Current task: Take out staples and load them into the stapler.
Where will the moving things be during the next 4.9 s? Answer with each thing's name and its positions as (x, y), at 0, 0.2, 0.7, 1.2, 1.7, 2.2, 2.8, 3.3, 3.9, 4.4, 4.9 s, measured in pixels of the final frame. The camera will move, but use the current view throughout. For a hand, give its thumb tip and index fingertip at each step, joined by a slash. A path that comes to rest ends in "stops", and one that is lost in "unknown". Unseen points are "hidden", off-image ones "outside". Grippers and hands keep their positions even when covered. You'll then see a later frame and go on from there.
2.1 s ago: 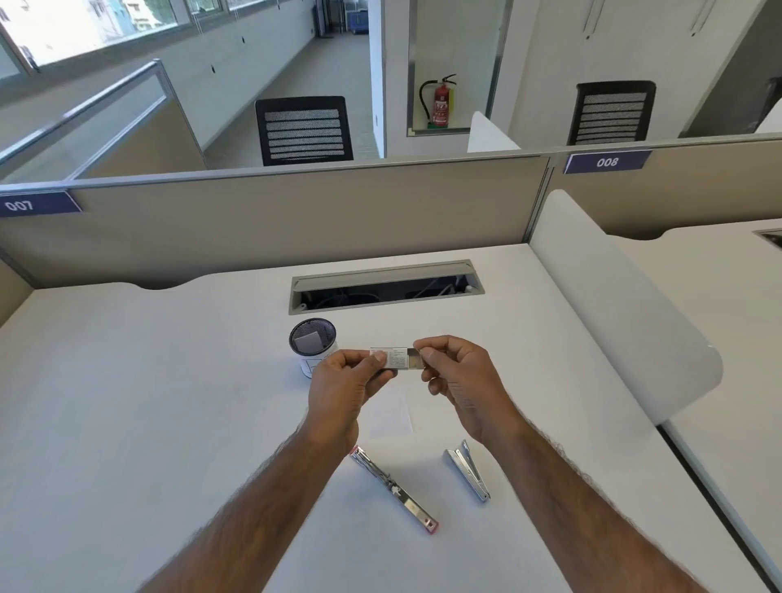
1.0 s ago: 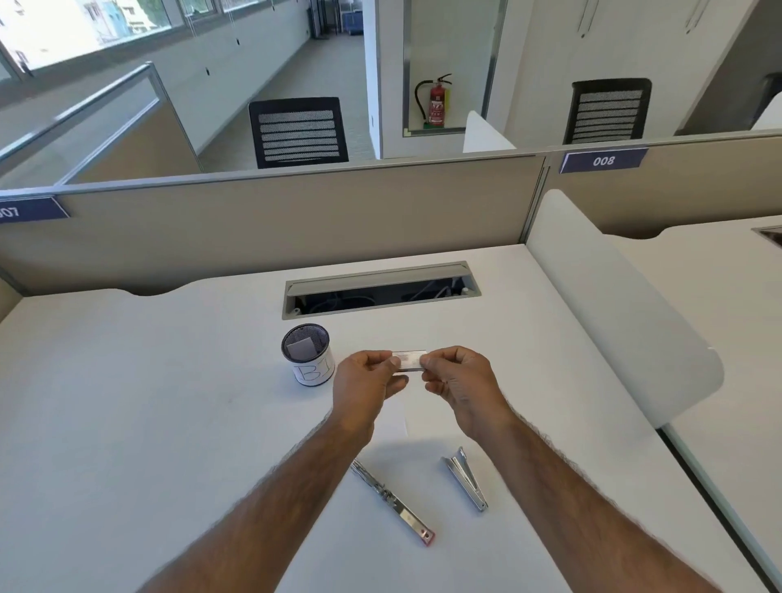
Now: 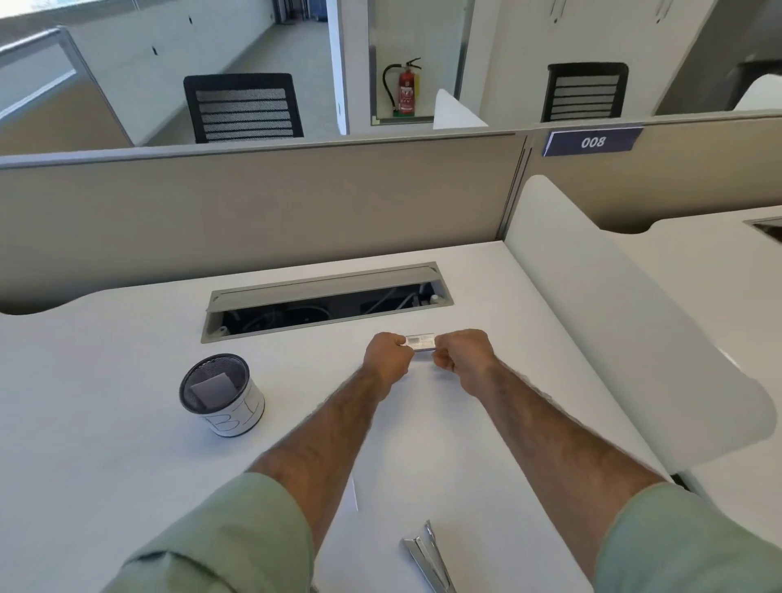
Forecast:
metal stapler with pink tips: outside outside outside outside (307, 588) (293, 591) outside (271, 554) (253, 540) (236, 507) (230, 494)
left hand: (404, 355)/(411, 349) (401, 356)/(410, 356) (407, 351)/(399, 349) (281, 477)/(296, 466) outside outside outside/(197, 562) (154, 591)/(190, 553) (178, 565)/(210, 528) (185, 537)/(213, 502) (180, 526)/(205, 494)
right hand: (441, 348)/(436, 346) (439, 350)/(435, 350) (444, 357)/(446, 357) (395, 462)/(395, 463) outside outside outside (371, 571)/(333, 562) (196, 535)/(163, 521) (202, 521)/(190, 519) (211, 527)/(212, 544)

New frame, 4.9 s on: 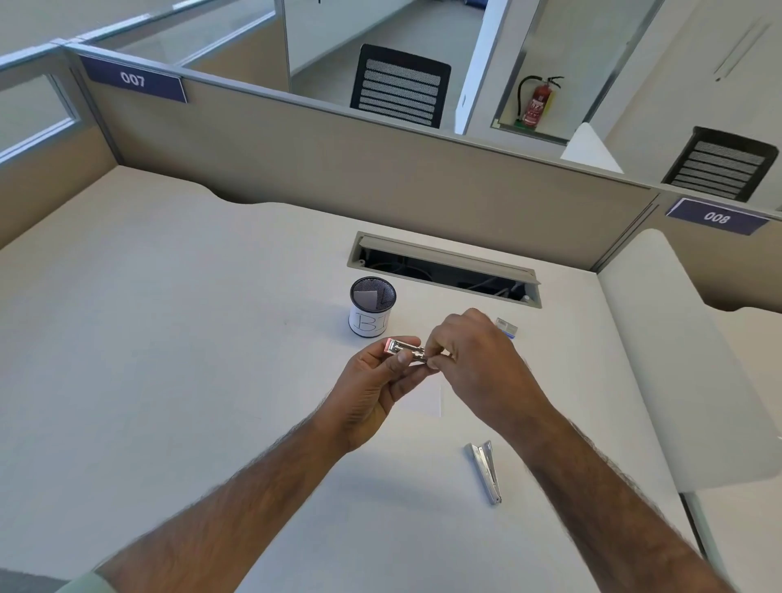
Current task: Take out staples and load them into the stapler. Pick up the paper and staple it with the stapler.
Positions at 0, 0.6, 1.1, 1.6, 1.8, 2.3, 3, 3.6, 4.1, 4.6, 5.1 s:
metal stapler with pink tips: (415, 353) (422, 347) (424, 353) (418, 352) (420, 355) (452, 370) (449, 378) (451, 395) (423, 439) (414, 446) (411, 460)
left hand: (411, 351)/(422, 342) (410, 347)/(421, 334) (414, 356)/(424, 343) (426, 356)/(434, 344) (428, 355)/(438, 345) (420, 354)/(424, 348) (424, 374)/(454, 337) (424, 387)/(449, 365) (407, 424)/(413, 395) (391, 412)/(400, 382) (392, 410)/(401, 382)
right hand: (429, 357)/(431, 364) (446, 342)/(438, 339) (443, 341)/(434, 338) (434, 358)/(434, 360) (441, 358)/(423, 352) (483, 359)/(486, 331) (440, 393)/(442, 352) (439, 405)/(448, 374) (410, 441)/(425, 440) (393, 442)/(422, 446) (429, 392)/(440, 362)

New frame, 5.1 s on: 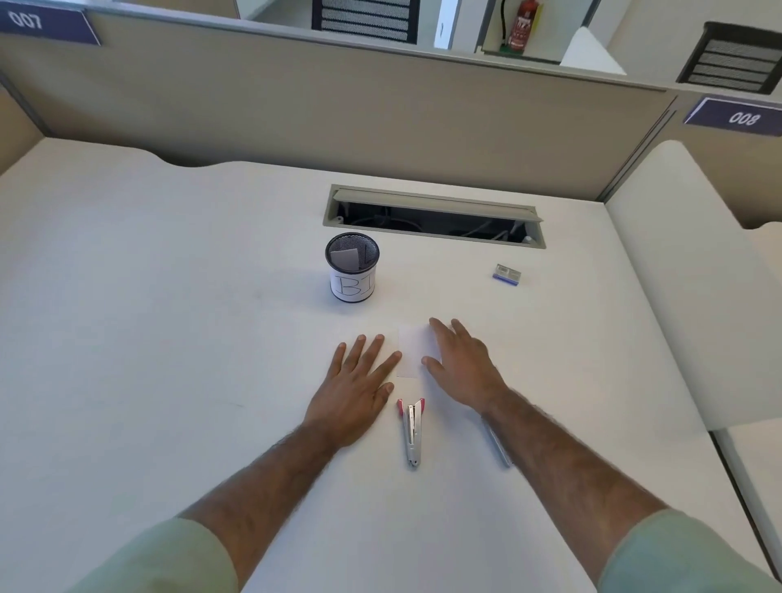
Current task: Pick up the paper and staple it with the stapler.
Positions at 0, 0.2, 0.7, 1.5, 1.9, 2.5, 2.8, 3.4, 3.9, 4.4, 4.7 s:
small white paper: (415, 351) (411, 351) (418, 348) (444, 285) (438, 297) (457, 278) (452, 302) (460, 313) (475, 315) (476, 337) (464, 348)
left hand: (388, 380)/(395, 347) (385, 381)/(394, 348) (386, 381)/(394, 349) (406, 305)/(411, 309) (411, 295)/(414, 302) (424, 282)/(440, 289) (413, 285)/(426, 297) (414, 287)/(424, 296) (423, 286)/(431, 299) (453, 298)/(454, 302) (434, 294)/(442, 304)
right hand: (427, 355)/(436, 320) (424, 352)/(427, 325) (430, 350)/(445, 345) (464, 297)/(463, 303) (476, 294)/(467, 292) (447, 314)/(447, 300) (457, 275)/(458, 277) (440, 292)/(443, 304) (453, 294)/(453, 308) (449, 304)/(454, 329) (443, 321)/(448, 339)

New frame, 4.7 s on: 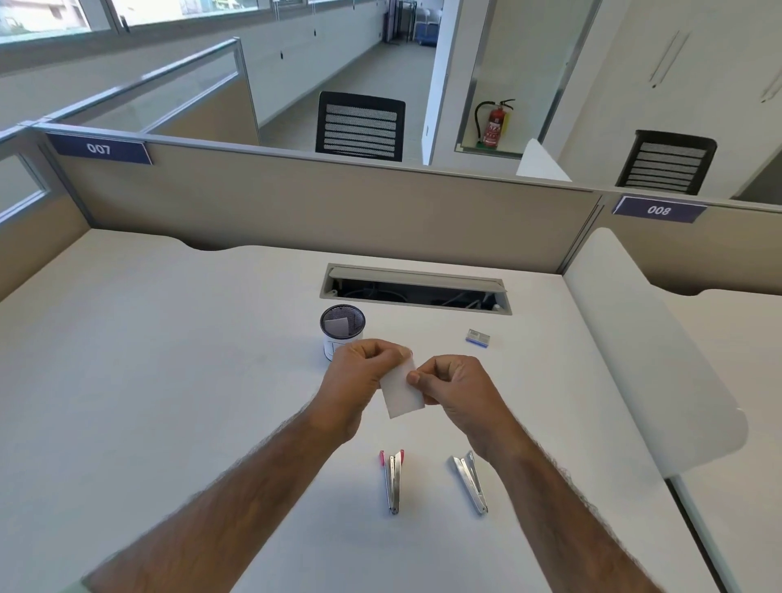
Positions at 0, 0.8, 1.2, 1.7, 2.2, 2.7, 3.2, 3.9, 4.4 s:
metal stapler with pink tips: (392, 481) (392, 481) (392, 481) (392, 481) (387, 465) (399, 437) (437, 391) (416, 371) (410, 375)
small white paper: (401, 385) (389, 377) (393, 387) (394, 375) (394, 366) (384, 367) (388, 361) (393, 366) (403, 369)
left hand: (402, 354)/(408, 362) (399, 341)/(395, 350) (400, 348)/(400, 355) (380, 367)/(380, 375) (379, 360)/(378, 368) (370, 360)/(370, 367) (374, 353)/(373, 361) (379, 355)/(378, 364) (389, 356)/(392, 361)
right hand: (409, 375)/(413, 390) (410, 379)/(406, 395) (405, 372)/(406, 384) (416, 386)/(410, 394) (371, 480)/(401, 456) (394, 452)/(406, 434) (431, 369)/(418, 361) (405, 371)/(404, 367) (399, 371)/(403, 368)

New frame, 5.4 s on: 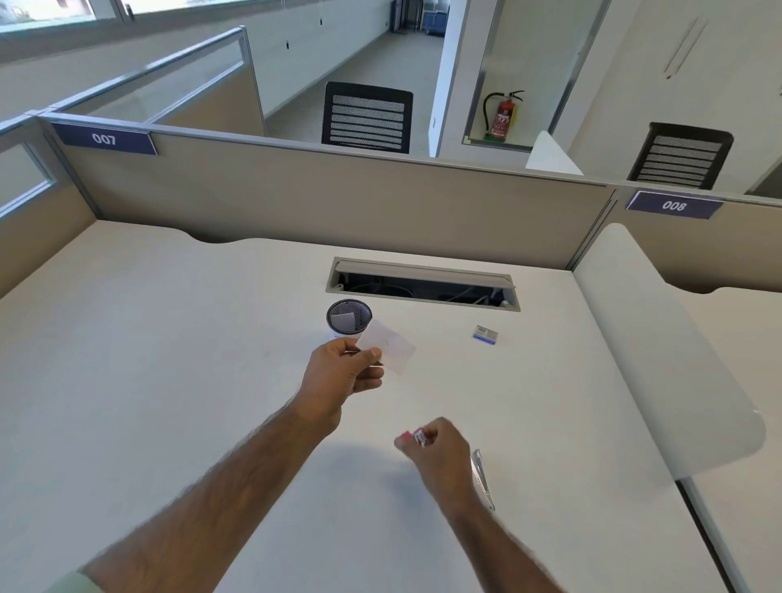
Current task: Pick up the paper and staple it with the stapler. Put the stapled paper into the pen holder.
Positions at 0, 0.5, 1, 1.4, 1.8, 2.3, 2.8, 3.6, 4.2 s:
metal stapler with pink tips: (415, 438) (403, 468) (410, 468) stops
small white paper: (387, 346) (398, 327) (417, 242) (452, 204) (481, 199) (469, 179) (466, 193) (380, 294) (343, 313)
left hand: (376, 353)/(374, 355) (387, 336)/(381, 334) (406, 249)/(404, 251) (438, 213)/(435, 214) (439, 191)/(420, 178) (490, 181)/(499, 189) (450, 185)/(470, 184) (348, 398)/(335, 372) (343, 406)/(332, 373)
right hand: (398, 437)/(417, 442) (390, 468)/(407, 465) (450, 270)/(424, 285) (457, 201)/(453, 196) (479, 195)/(476, 191) (454, 214)/(458, 179) (501, 194)/(496, 193) (405, 281)/(398, 286) (359, 293)/(349, 296)

